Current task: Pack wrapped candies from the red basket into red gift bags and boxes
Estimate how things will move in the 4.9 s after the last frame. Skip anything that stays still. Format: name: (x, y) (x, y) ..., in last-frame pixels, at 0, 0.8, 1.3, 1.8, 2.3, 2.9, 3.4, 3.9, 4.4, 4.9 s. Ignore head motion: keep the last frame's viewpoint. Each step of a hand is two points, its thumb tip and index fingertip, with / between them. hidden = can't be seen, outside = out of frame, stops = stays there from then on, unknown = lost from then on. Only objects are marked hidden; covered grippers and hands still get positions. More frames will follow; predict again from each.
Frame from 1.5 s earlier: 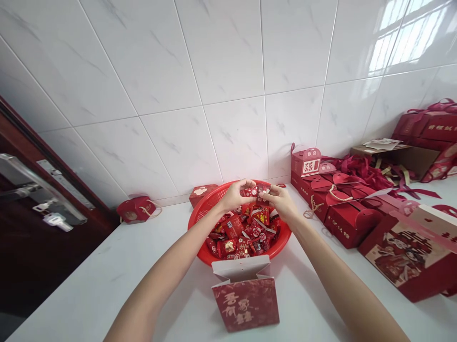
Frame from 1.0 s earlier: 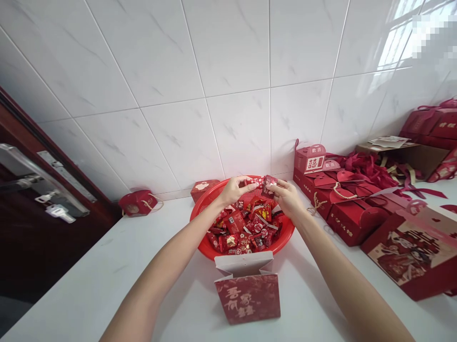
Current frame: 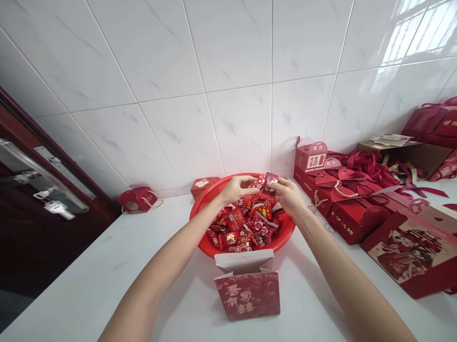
dark red candy packet: (271, 183) (268, 185) (272, 183) (273, 183) (272, 183) (273, 184) (271, 179) (264, 199) (253, 207) (279, 197)
red candy packet with white dots: (260, 181) (257, 186) (263, 187) (264, 187) (264, 187) (264, 187) (260, 186) (250, 211) (248, 227) (250, 216)
small red and gold wrapped candy: hidden hidden hidden hidden hidden (251, 190) (246, 193) (233, 216) hidden hidden
left hand: (262, 191)/(264, 183) (263, 188)/(258, 193) (255, 194)/(256, 195) (255, 221)/(266, 213) (254, 226)/(264, 213) (249, 197)/(255, 188) (244, 200)/(242, 185) (236, 218)/(233, 200) (237, 221)/(240, 229) (240, 213)/(233, 237)
right hand: (265, 182)/(265, 179) (261, 185)/(262, 182) (266, 180)/(268, 182) (268, 179)/(270, 181) (267, 179)/(270, 182) (266, 180)/(268, 182) (266, 178)/(265, 179) (256, 204)/(258, 205) (246, 223)/(250, 218) (267, 191)/(263, 169)

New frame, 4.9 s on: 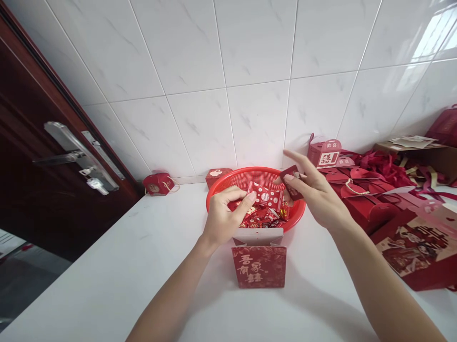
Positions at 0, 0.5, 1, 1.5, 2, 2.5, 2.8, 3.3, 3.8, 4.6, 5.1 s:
dark red candy packet: (291, 182) (286, 191) (285, 196) (282, 195) (283, 196) (281, 195) (284, 189) (283, 184) (286, 188) (298, 183) (302, 183)
red candy packet with white dots: (265, 197) (258, 194) (261, 195) (255, 194) (255, 194) (256, 190) (258, 191) (260, 196) (261, 201) (271, 200) (274, 201)
small red and gold wrapped candy: hidden hidden hidden hidden hidden hidden hidden (236, 203) (235, 206) (250, 221) hidden
left hand: (256, 193)/(249, 213) (252, 192)/(245, 211) (254, 193)/(246, 212) (257, 194)/(255, 206) (257, 196)/(246, 213) (254, 193)/(252, 205) (254, 193)/(255, 204) (262, 203)/(262, 198) (260, 212)/(257, 192) (249, 223)/(255, 193) (250, 234)/(257, 236)
right hand: (282, 176)/(278, 158) (263, 191)/(269, 202) (266, 192)/(279, 204) (261, 196)/(271, 206) (260, 201)/(273, 208) (267, 184)/(266, 188) (266, 193)/(264, 187) (270, 196)/(262, 184) (272, 203)/(262, 192) (277, 185)/(281, 191) (280, 187)/(285, 191)

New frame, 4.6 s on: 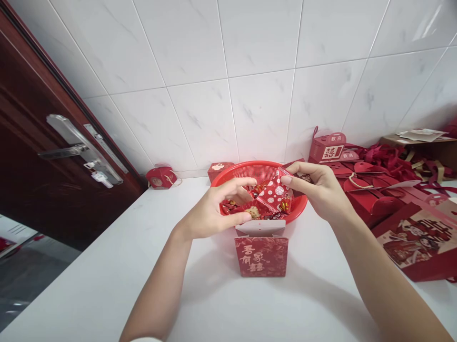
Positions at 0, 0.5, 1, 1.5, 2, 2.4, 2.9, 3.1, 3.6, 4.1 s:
red paper gift bag with gold characters: (262, 254) (262, 254) (261, 253) (262, 255) (262, 255) (262, 251) (255, 227) (258, 220) (266, 220) (352, 238)
dark red candy packet: (301, 175) (305, 174) (292, 183) (269, 200) hidden hidden hidden hidden hidden hidden
red candy packet with white dots: (273, 192) (276, 192) (266, 199) hidden hidden hidden hidden hidden hidden hidden
left hand: (251, 215)/(258, 185) (252, 225)/(258, 227) (251, 237)/(257, 223) (253, 247)/(260, 221) (252, 246)/(259, 222) (254, 246)/(261, 221) (242, 189)/(244, 188) (234, 180)/(237, 184) (240, 197)/(246, 191) (255, 203)/(257, 185)
right hand: (280, 177)/(284, 183) (282, 178)/(287, 183) (269, 194)/(273, 198) (267, 197)/(249, 184) (269, 213)/(256, 207) (276, 243)/(264, 223) (279, 189)/(282, 194) (275, 184)/(286, 199) (283, 185)/(287, 199) (405, 216)/(402, 232)

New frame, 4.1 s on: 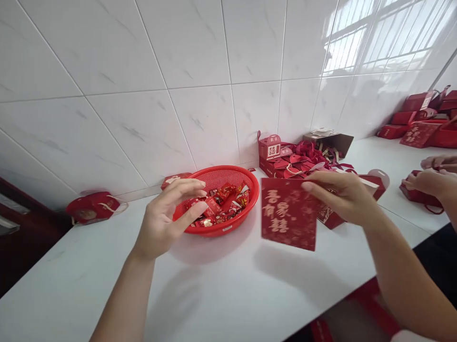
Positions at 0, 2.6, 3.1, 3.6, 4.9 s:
red paper gift bag with gold characters: (289, 214) (313, 206) stops

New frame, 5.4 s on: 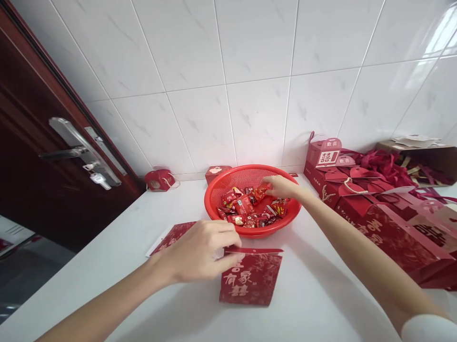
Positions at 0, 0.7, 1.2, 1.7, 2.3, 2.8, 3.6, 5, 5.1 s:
red paper gift bag with gold characters: (250, 277) (247, 267) stops
red candy packet with gold emblem: (261, 191) (258, 176) (251, 185) (257, 184) (287, 169) (286, 169) (286, 170) (282, 173) (282, 174)
left hand: (238, 251)/(232, 258) (253, 181)/(250, 184) (247, 176)/(243, 181) (258, 184)/(244, 193) (267, 192)/(269, 195) (262, 193)/(265, 193) (272, 195)/(271, 192) (265, 186)/(268, 187) (263, 180)/(268, 180)
right hand: (267, 191)/(259, 185) (253, 182)/(264, 177) (252, 186)/(252, 180) (257, 177)/(262, 178) (290, 160)/(296, 160) (291, 160)/(295, 160) (290, 162)/(293, 162) (284, 163)/(287, 163) (283, 164)/(287, 163)

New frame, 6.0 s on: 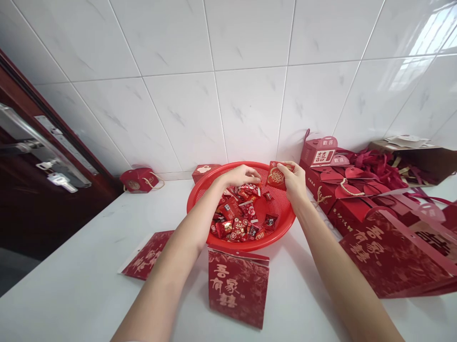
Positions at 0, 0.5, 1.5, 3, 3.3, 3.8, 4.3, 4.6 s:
red candy packet with gold emblem: (277, 175) (277, 176) (273, 185) (274, 176) (275, 175) (266, 179) (266, 179) (274, 233)
small dark red wrapped candy: hidden hidden hidden hidden hidden (239, 186) (233, 187) (233, 202)
left hand: (263, 183)/(260, 182) (256, 193)/(261, 189) (272, 223)/(273, 214) (263, 217)/(268, 213) (237, 218)/(241, 218) (242, 196)/(245, 183) (244, 192)/(235, 175) (247, 218)/(231, 188)
right hand: (277, 162)/(280, 165) (276, 163)/(280, 166) (271, 167)/(275, 169) (278, 164)/(281, 167) (279, 162)/(282, 166) (269, 166)/(272, 170) (268, 160)/(271, 170) (241, 195)/(248, 206)

